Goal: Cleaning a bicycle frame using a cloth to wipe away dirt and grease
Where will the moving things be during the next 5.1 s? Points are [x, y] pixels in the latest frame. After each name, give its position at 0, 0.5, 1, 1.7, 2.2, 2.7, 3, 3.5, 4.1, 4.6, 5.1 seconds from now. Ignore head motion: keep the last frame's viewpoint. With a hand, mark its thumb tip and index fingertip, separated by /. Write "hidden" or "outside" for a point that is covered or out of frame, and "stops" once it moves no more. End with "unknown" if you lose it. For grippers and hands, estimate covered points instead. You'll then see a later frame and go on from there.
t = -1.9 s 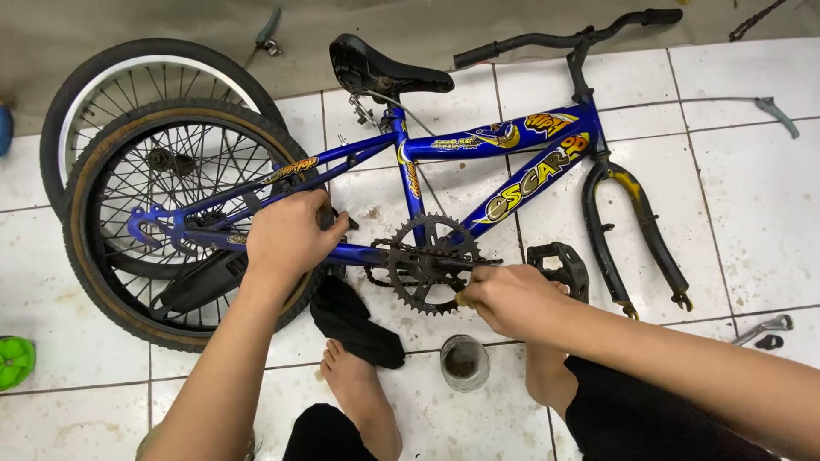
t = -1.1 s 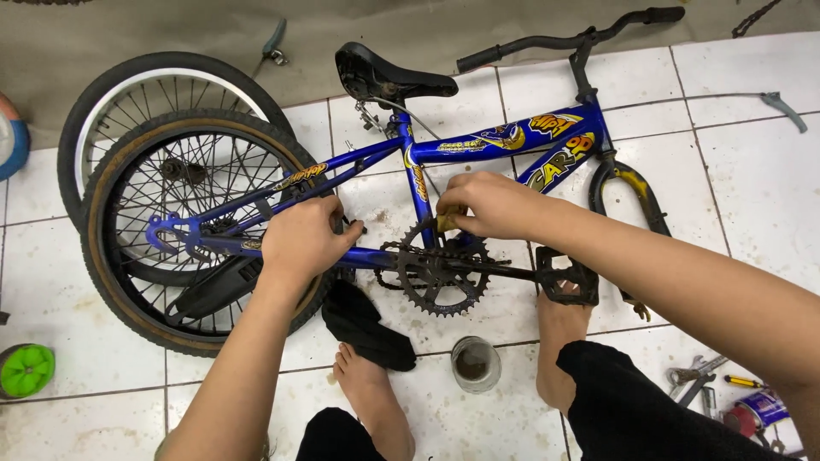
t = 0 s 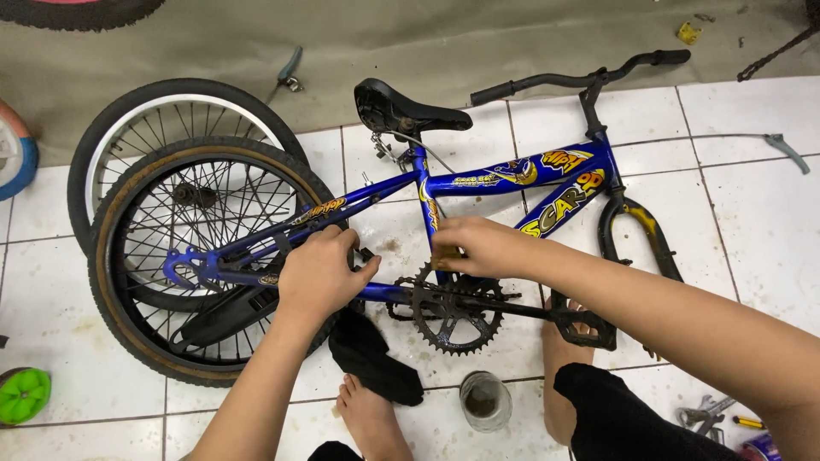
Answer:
small yellow sponge: [445, 254] [464, 246] [473, 271] [449, 251] [459, 239] [447, 258] [521, 287] [449, 264] [492, 285] [411, 297] [435, 303]
right hand: [442, 261]/[433, 255] [465, 254]/[458, 243] [480, 276]/[476, 273] [455, 262]/[449, 246] [466, 243]/[465, 236] [451, 264]/[440, 258] [524, 288]/[524, 287] [466, 276]/[452, 268] [503, 297]/[500, 293] [426, 302]/[413, 298] [452, 308]/[441, 308]

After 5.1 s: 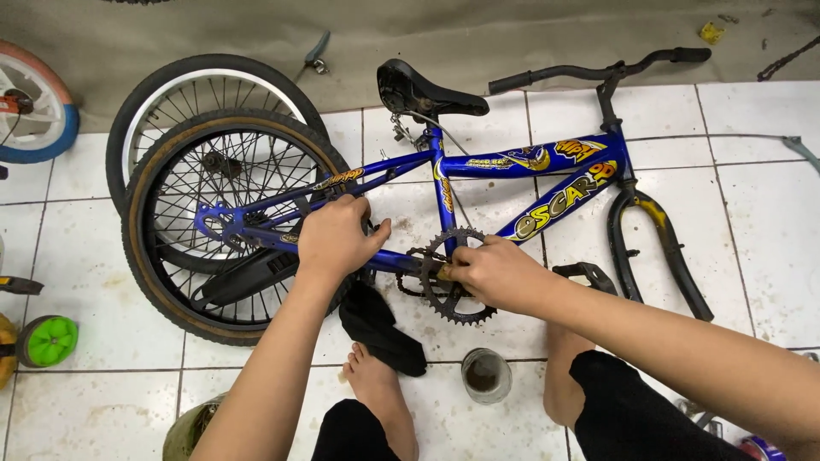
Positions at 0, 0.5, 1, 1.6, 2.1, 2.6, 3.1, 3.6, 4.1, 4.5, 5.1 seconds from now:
small yellow sponge: [445, 273] [444, 310] [442, 304] [475, 295] [494, 298] [469, 295] [425, 279] [433, 299] [434, 291] [424, 258] [483, 318]
right hand: [460, 278]/[450, 278] [457, 321]/[446, 319] [454, 311]/[443, 311] [489, 304]/[486, 307] [507, 310]/[508, 314] [482, 302]/[488, 308] [434, 287]/[431, 287] [445, 304]/[440, 301] [443, 298]/[440, 294] [434, 267]/[434, 268] [490, 324]/[497, 326]

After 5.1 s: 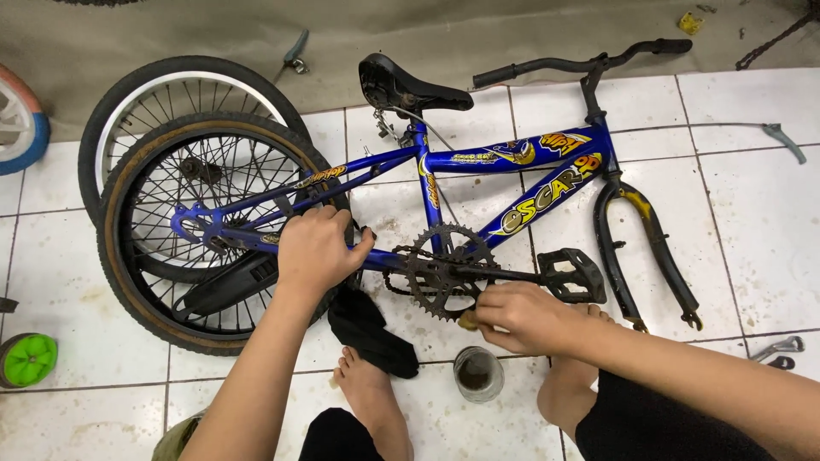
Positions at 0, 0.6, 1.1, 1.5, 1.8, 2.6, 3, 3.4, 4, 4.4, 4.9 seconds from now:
small yellow sponge: [469, 319] [443, 289] [448, 280] [474, 289] [501, 325] [479, 233] [435, 213] [443, 227] [491, 258] [437, 228] [487, 244]
right hand: [476, 325]/[483, 326] [446, 294]/[447, 297] [458, 285]/[455, 288] [482, 294]/[480, 296] [504, 326]/[507, 327] [494, 235]/[486, 229] [444, 215]/[441, 208] [453, 234]/[447, 227] [497, 267]/[497, 262] [443, 228]/[436, 225] [492, 258]/[491, 256]

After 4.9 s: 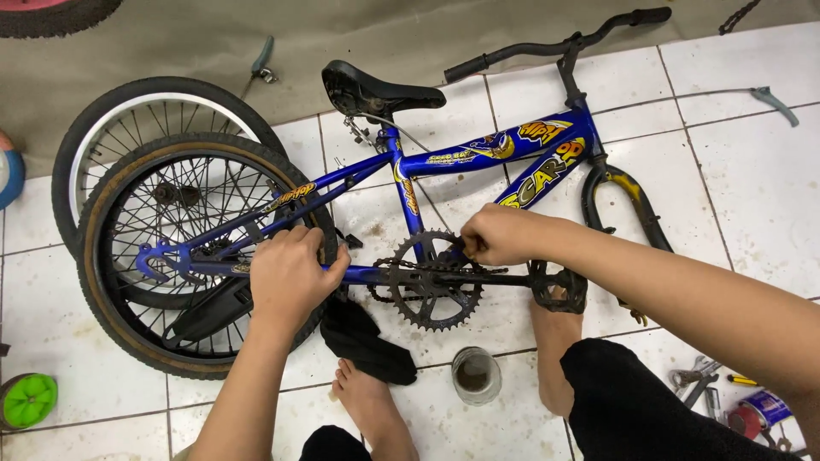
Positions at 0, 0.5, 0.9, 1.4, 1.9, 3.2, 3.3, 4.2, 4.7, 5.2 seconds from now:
small yellow sponge: [471, 246] [488, 262] [404, 251] [421, 246] [424, 239] [442, 236] [458, 243] [449, 249] [465, 221] [425, 232]
right hand: [478, 260]/[477, 257] [488, 262]/[487, 261] [419, 257]/[404, 252] [431, 254]/[419, 245] [438, 245]/[434, 245] [452, 247]/[450, 240] [465, 254]/[468, 248] [456, 240]/[452, 243] [461, 221]/[455, 219] [432, 239]/[428, 234]

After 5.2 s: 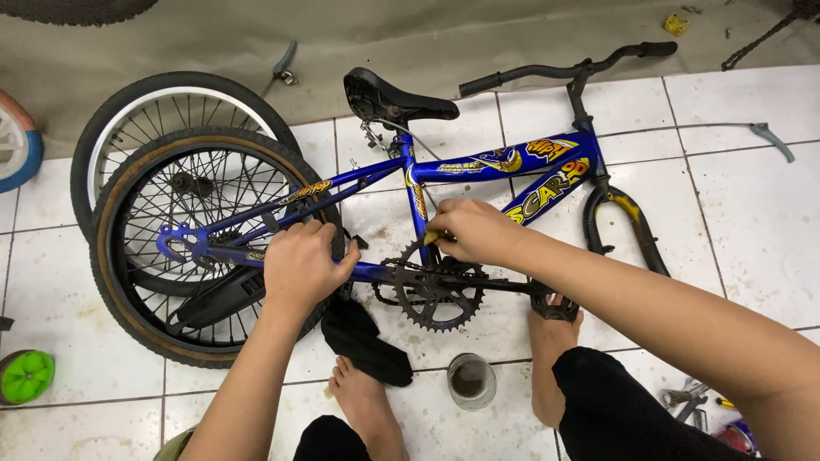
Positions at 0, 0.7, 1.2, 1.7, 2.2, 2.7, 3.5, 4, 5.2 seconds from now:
small yellow sponge: [433, 236] [441, 286] [479, 389] [466, 361] [464, 348] hidden hidden hidden hidden
right hand: [440, 243]/[436, 237] [446, 288]/[446, 286] [483, 387]/[478, 394] [500, 373]/[492, 367] [485, 363]/[474, 367] [485, 354]/[486, 363] [489, 362]/[486, 369] [486, 363]/[481, 371] [479, 365]/[477, 374]

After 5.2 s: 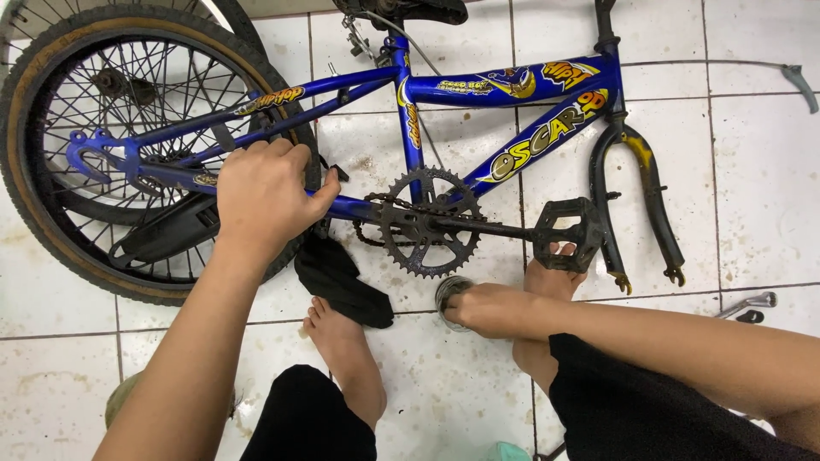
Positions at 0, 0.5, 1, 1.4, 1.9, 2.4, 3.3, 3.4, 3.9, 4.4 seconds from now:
small yellow sponge: hidden hidden hidden hidden hidden hidden [392, 184] [397, 178] [420, 162] [468, 189]
right hand: [464, 313]/[461, 321] [462, 309]/[457, 316] [455, 323]/[453, 318] [445, 336]/[464, 326] [439, 332]/[463, 325] [456, 327]/[457, 324] [404, 190]/[394, 179] [409, 188]/[398, 178] [424, 172]/[412, 158] [473, 198]/[473, 197]

